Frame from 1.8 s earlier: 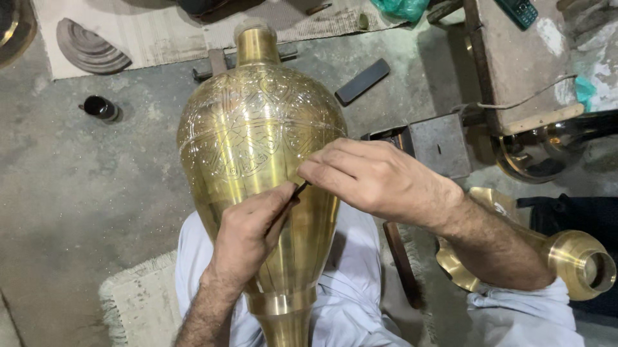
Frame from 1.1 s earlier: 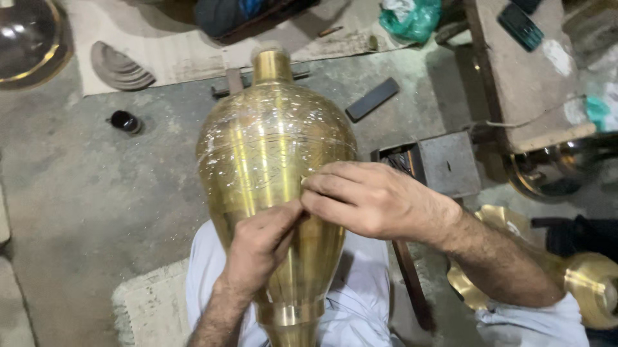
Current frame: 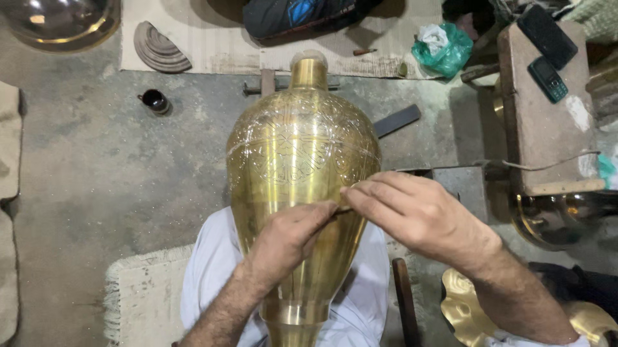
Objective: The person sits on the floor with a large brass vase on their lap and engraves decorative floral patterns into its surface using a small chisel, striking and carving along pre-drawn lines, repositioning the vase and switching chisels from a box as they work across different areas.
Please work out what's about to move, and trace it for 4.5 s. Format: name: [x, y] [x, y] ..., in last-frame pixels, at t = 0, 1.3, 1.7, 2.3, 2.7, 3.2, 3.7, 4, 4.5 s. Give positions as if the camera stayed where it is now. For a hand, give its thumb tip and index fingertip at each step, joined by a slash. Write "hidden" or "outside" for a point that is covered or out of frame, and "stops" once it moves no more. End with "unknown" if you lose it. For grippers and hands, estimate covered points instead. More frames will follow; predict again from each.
dark metal divider compass: [344, 206] hidden hidden hidden [333, 192] [328, 189] [358, 196] [349, 204] [334, 220]
left hand: [325, 221]/[335, 204] [310, 239]/[323, 219] [320, 228]/[336, 217] [306, 211]/[330, 214] [264, 170]/[276, 154] [335, 228]/[328, 208] [334, 225]/[332, 212] [320, 236]/[326, 216] [312, 222]/[333, 207]
right hand: [368, 212]/[349, 189] [330, 239]/[313, 208] [369, 264]/[362, 247] [321, 223]/[315, 209] [327, 187]/[347, 181] [337, 208]/[320, 188] [347, 227]/[364, 202] [324, 260]/[346, 213] [353, 258]/[345, 228]

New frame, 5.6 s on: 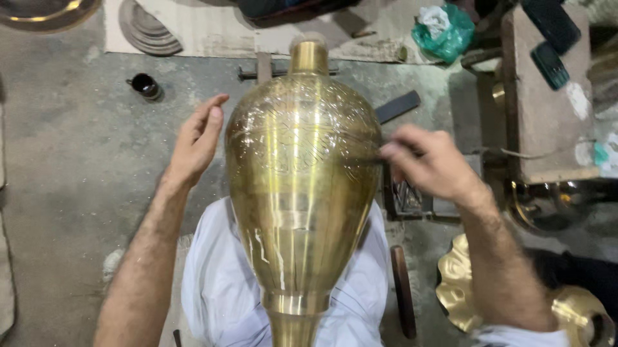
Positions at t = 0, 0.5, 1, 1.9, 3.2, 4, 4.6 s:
dark metal divider compass: [386, 157] [383, 122] [387, 97] [420, 168] [341, 196] [338, 198] [343, 183]
left hand: [220, 110]/[226, 92] [217, 93]/[249, 99] [224, 128]/[257, 127] [173, 157]/[175, 148] [322, 209]/[329, 193] [322, 212]/[328, 194] [337, 214]/[345, 192]
right hand: [390, 148]/[392, 149] [381, 121]/[363, 118] [390, 99]/[380, 106] [416, 186]/[411, 177] [366, 190]/[352, 170] [364, 199]/[352, 178] [374, 205]/[364, 189]

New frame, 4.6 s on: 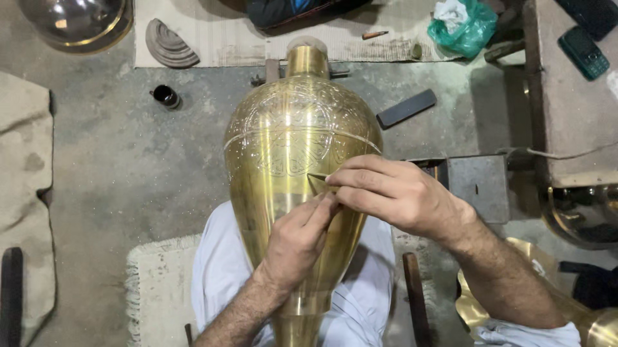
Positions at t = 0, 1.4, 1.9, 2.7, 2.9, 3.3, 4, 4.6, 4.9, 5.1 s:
dark metal divider compass: [328, 183] [340, 194] [339, 194] [328, 181] [344, 196] [334, 202] [318, 212] [332, 189] [349, 186] [335, 179]
left hand: [327, 216]/[333, 193] [319, 213]/[327, 191] [316, 214]/[327, 191] [323, 211]/[331, 192] [323, 214]/[334, 194] [318, 221]/[328, 212] [325, 221]/[341, 213] [301, 145]/[330, 135] [323, 224]/[326, 201] [337, 225]/[334, 199]
right hand: [355, 205]/[342, 188] [366, 194]/[349, 169] [363, 195]/[351, 172] [352, 200]/[340, 185] [369, 209]/[349, 187] [276, 217]/[260, 163] [349, 255]/[346, 240] [324, 190]/[348, 178] [348, 170]/[359, 164] [338, 187]/[328, 166]

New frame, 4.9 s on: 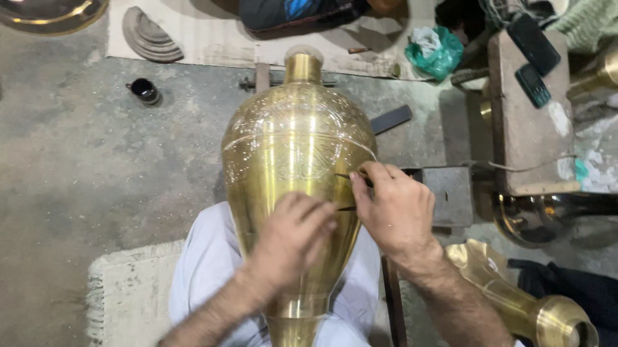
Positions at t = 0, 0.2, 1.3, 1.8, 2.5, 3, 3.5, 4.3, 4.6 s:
dark metal divider compass: [355, 191] [345, 184] [335, 217] [336, 207] [339, 193] [366, 146] [385, 114] [425, 205] [365, 191]
left hand: [330, 227]/[335, 205] [343, 229]/[342, 203] [313, 226]/[329, 212] [322, 224]/[338, 210] [232, 129]/[239, 111] [217, 103]/[241, 110] [222, 122]/[258, 128] [257, 173]/[275, 151] [346, 209]/[354, 191]
right hand: [354, 176]/[365, 170] [350, 192]/[343, 171] [334, 234]/[344, 188] [368, 258]/[365, 244] [340, 201]/[355, 194] [365, 131]/[355, 133] [386, 112]/[375, 116] [423, 206]/[428, 186] [367, 204]/[371, 178]

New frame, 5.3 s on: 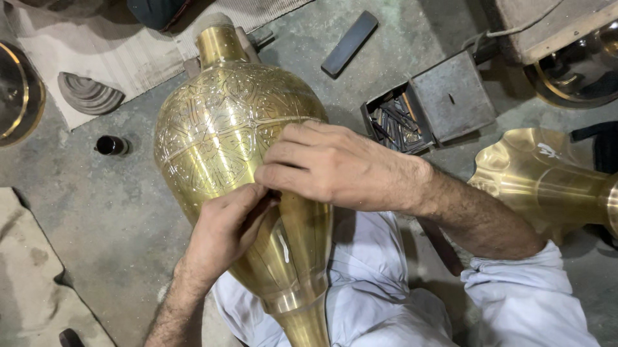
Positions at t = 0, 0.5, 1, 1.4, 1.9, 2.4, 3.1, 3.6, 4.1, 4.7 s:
dark metal divider compass: [273, 193] [273, 203] [273, 183] [278, 181] [276, 182] [281, 182] [290, 195] [290, 193] [290, 192] [275, 181]
left hand: [272, 209]/[268, 189] [273, 214]/[273, 195] [287, 214]/[286, 190] [292, 215]/[289, 191] [289, 214]/[288, 192] [290, 212]/[291, 189] [280, 215]/[285, 189] [280, 215]/[287, 190] [281, 214]/[287, 188] [292, 210]/[290, 189]
right hand: [287, 190]/[261, 171] [286, 201]/[261, 184] [295, 205]/[276, 190] [300, 204]/[281, 189] [301, 203]/[282, 189] [297, 205]/[275, 191] [302, 189]/[275, 171] [304, 188]/[276, 169] [306, 188]/[276, 168] [299, 199]/[277, 186]

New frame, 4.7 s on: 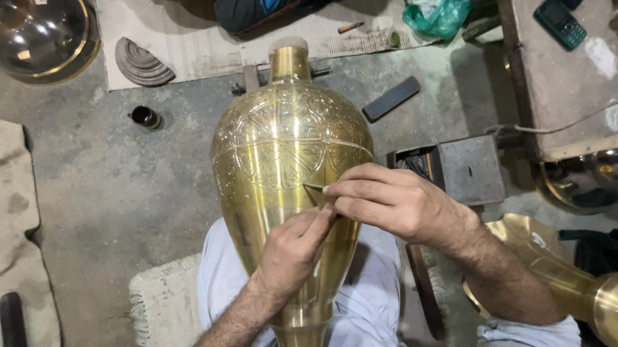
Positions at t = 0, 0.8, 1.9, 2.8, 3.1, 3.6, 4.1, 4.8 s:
dark metal divider compass: [326, 194] [345, 212] [339, 213] [314, 218] [307, 220] [337, 194] [347, 189] [349, 229]
left hand: [324, 227]/[331, 206] [318, 228]/[334, 208] [311, 228]/[328, 205] [326, 232]/[344, 220] [316, 232]/[338, 224] [270, 163]/[294, 146] [344, 230]/[333, 211] [321, 229]/[332, 211]
right hand: [353, 215]/[340, 197] [366, 217]/[350, 196] [364, 213]/[351, 192] [379, 267]/[368, 247] [333, 250]/[324, 237] [329, 191]/[347, 179] [351, 203]/[338, 185] [335, 256]/[353, 204]

